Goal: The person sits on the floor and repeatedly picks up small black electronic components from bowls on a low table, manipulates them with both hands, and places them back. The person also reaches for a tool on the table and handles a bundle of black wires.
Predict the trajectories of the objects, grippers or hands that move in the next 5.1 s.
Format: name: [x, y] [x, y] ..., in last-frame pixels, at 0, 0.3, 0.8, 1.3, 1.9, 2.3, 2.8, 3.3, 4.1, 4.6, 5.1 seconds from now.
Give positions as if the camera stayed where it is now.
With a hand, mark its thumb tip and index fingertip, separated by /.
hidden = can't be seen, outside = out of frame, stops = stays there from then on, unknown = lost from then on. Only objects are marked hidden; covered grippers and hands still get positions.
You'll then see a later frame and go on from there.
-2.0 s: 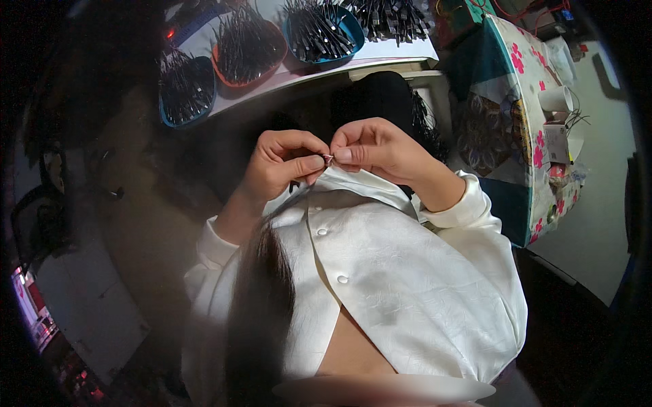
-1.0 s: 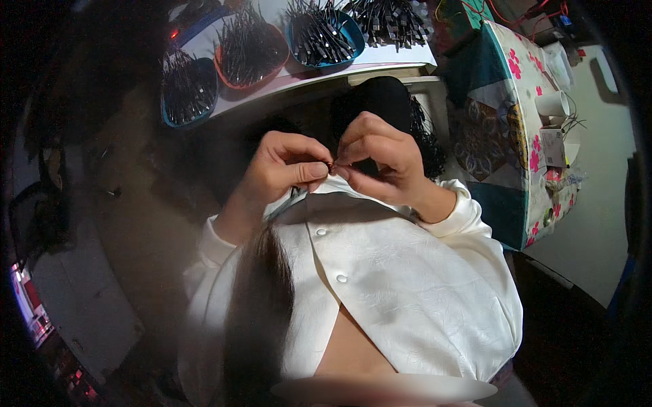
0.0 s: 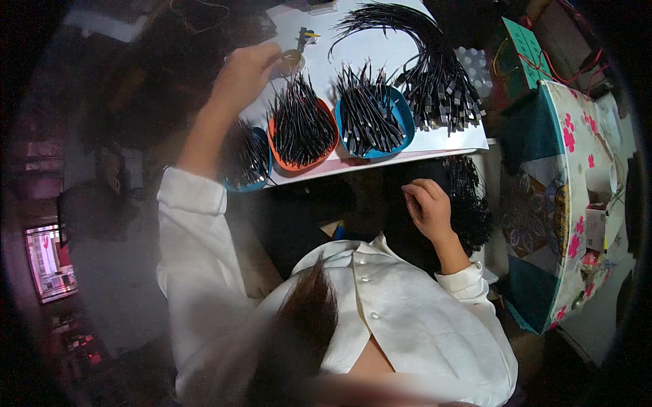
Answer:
black multi-head USB cable bundle: [255, 137] [259, 148] [257, 151] [258, 150] [252, 168] [253, 172] [253, 173] [236, 155] [572, 326] hidden hidden
left hand: [277, 63]/[276, 56] [281, 57]/[284, 56] [279, 59]/[279, 60] [278, 60]/[279, 60] [231, 75]/[228, 72] [238, 71]/[234, 68] [237, 71]/[235, 69] [233, 89]/[234, 82] [369, 227]/[378, 213] [276, 196]/[279, 190] [250, 135]/[245, 139]
right hand: [408, 198]/[407, 189] [406, 198]/[406, 189] [404, 197]/[403, 187] [405, 197]/[405, 187] [399, 196]/[399, 187] [403, 195]/[402, 187] [401, 197]/[402, 187] [402, 195]/[401, 187] [568, 327]/[565, 308] [446, 173]/[452, 178] [452, 173]/[450, 170]

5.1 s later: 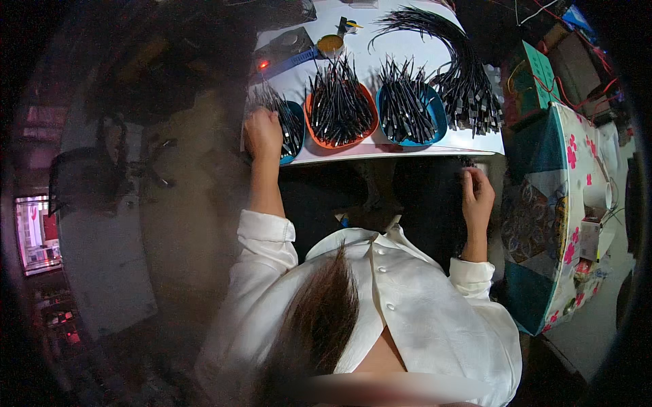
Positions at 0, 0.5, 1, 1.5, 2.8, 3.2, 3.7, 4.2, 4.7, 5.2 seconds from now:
black multi-head USB cable bundle: hidden hidden [232, 104] [320, 148] [380, 183] [382, 200] [388, 198] [378, 182] [361, 171] [390, 176]
short black connector cable: hidden [352, 109] [351, 106] [348, 141] hidden hidden hidden hidden hidden hidden
short black connector cable: hidden hidden hidden hidden hidden hidden hidden hidden [420, 105] [390, 182]
left hand: [276, 112]/[269, 116] [254, 103]/[249, 102] [234, 105]/[234, 99] [316, 128]/[324, 126] [374, 179]/[382, 170] [373, 191]/[383, 185] [380, 197]/[386, 187] [377, 181]/[382, 174] [362, 145]/[368, 141] [396, 152]/[401, 147]
right hand: [466, 172]/[464, 170] [358, 110]/[366, 106] [352, 109]/[361, 108] [355, 159]/[359, 160] [395, 178]/[393, 171] [397, 187]/[390, 179] [401, 183]/[394, 184] [400, 147]/[399, 144] [421, 109]/[429, 115] [397, 203]/[407, 199]

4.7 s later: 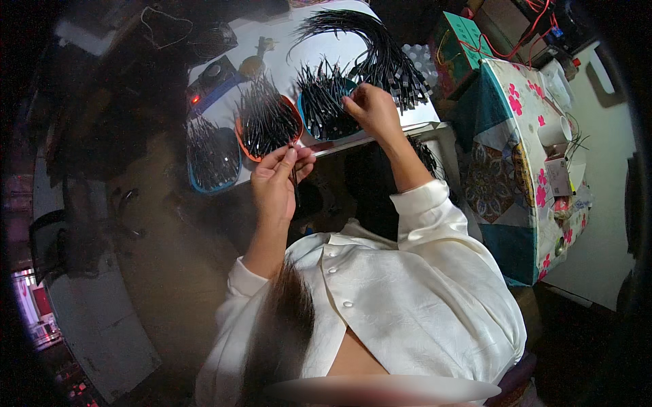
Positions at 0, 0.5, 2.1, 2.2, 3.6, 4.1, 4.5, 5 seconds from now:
black multi-head USB cable bundle: [295, 175] [320, 172] [333, 179] [334, 179] [329, 168] [323, 165] [337, 169] [331, 180]
short black connector cable: [341, 99] [322, 177] hidden hidden hidden hidden hidden hidden
long black USB cable: hidden hidden hidden hidden [394, 53] [397, 52] [357, 145] [330, 197]
left hand: [290, 151]/[296, 146] [319, 147]/[323, 142] [330, 172]/[338, 166] [331, 173]/[339, 168] [327, 166]/[336, 166] [323, 155]/[331, 153] [340, 132]/[349, 131] [335, 145]/[346, 144]
right hand: [343, 102]/[353, 106] [334, 195]/[343, 189] [343, 164]/[342, 161] [345, 165]/[342, 162] [397, 52]/[407, 53] [398, 65]/[402, 67] [343, 198]/[350, 193] [336, 225]/[342, 217]

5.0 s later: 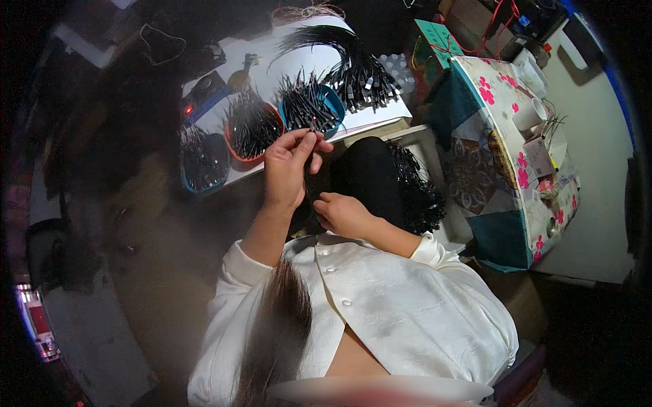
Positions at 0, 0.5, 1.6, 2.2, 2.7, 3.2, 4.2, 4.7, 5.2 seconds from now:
black multi-head USB cable bundle: [308, 168] [290, 191] [294, 193] [294, 192] [299, 200] [302, 208] [314, 193] [313, 193] [308, 190]
long black USB cable: [310, 188] [303, 157] hidden hidden hidden hidden hidden hidden hidden
left hand: [309, 135]/[319, 135] [288, 188]/[295, 183] [291, 180]/[297, 180] [290, 182]/[300, 181] [295, 186]/[305, 184] [299, 191]/[310, 188] [310, 194]/[319, 198] [310, 191]/[317, 197] [305, 189]/[312, 193]
right hand: [320, 219]/[324, 212] [305, 157]/[302, 161] [310, 165]/[311, 163] [306, 180]/[304, 176] [309, 178]/[306, 179] [315, 177]/[309, 180] [311, 182]/[315, 181] [310, 181]/[311, 178] [311, 185]/[315, 184]

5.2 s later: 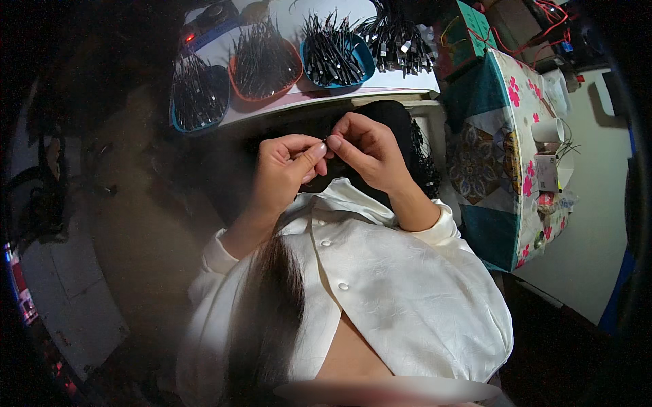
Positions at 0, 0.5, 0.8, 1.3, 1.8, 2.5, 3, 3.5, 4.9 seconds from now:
black multi-head USB cable bundle: [325, 148] [321, 148] [321, 152] [323, 153] [317, 158] [309, 159] [333, 162] [334, 167] [322, 201]
left hand: [322, 145]/[329, 151] [318, 150]/[323, 156] [319, 153]/[325, 158] [320, 155]/[326, 161] [318, 156]/[325, 161] [321, 157]/[322, 152] [333, 169]/[331, 161] [331, 168]/[335, 168] [324, 170]/[330, 166]
right hand: [330, 142]/[334, 142] [342, 149]/[334, 129] [343, 151]/[341, 139] [345, 149]/[345, 138] [344, 157]/[335, 141] [350, 158]/[348, 144] [346, 159]/[349, 161] [349, 169]/[351, 156] [348, 173]/[349, 165]

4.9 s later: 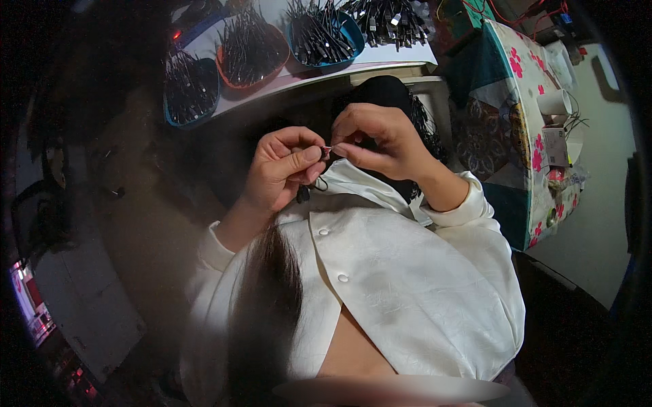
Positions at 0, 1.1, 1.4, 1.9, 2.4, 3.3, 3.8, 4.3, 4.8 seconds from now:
black multi-head USB cable bundle: [314, 181] [321, 156] [313, 186] [315, 190] [318, 189] [207, 64] [209, 77] [209, 77] [201, 93]
left hand: [313, 148]/[320, 145] [318, 151]/[325, 148] [307, 145]/[320, 142] [312, 151]/[324, 148] [324, 159]/[336, 156] [223, 4]/outside [229, 4]/[230, 5] [231, 5]/[230, 6] [183, 16]/[183, 12]
right hand: [340, 150]/[340, 142] [340, 147]/[336, 149] [336, 150]/[340, 133] [340, 156]/[340, 146] [344, 163]/[349, 157] [351, 118]/[352, 107] [350, 119]/[350, 108] unknown

